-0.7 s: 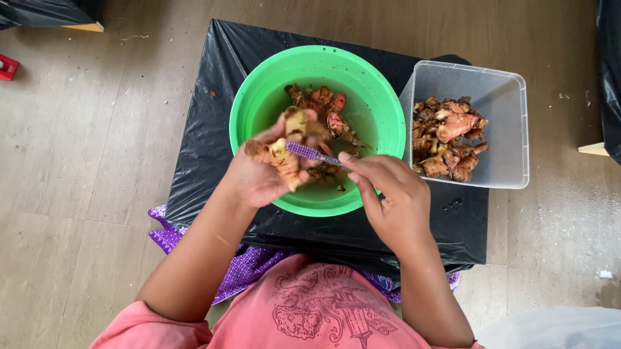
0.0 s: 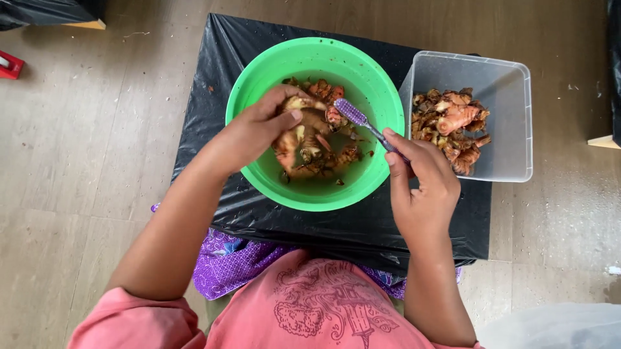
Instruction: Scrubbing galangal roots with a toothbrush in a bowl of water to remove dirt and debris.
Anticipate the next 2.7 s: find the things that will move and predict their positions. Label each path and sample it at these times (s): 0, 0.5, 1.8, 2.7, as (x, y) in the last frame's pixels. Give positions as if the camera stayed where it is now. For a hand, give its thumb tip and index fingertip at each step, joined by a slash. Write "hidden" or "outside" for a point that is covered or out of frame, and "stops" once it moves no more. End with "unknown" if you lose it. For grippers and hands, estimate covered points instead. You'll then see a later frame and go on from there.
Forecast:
purple toothbrush: (374, 132) (369, 140) (356, 147) (367, 143)
yellowish knobby galangal root: (296, 126) (284, 135) hidden (292, 102)
left hand: (300, 117)/(306, 98) (277, 141)/(294, 108) (273, 147)/(285, 136) (294, 130)/(291, 99)
right hand: (391, 148)/(385, 130) (388, 155)/(384, 137) (375, 161)/(369, 143) (383, 158)/(376, 140)

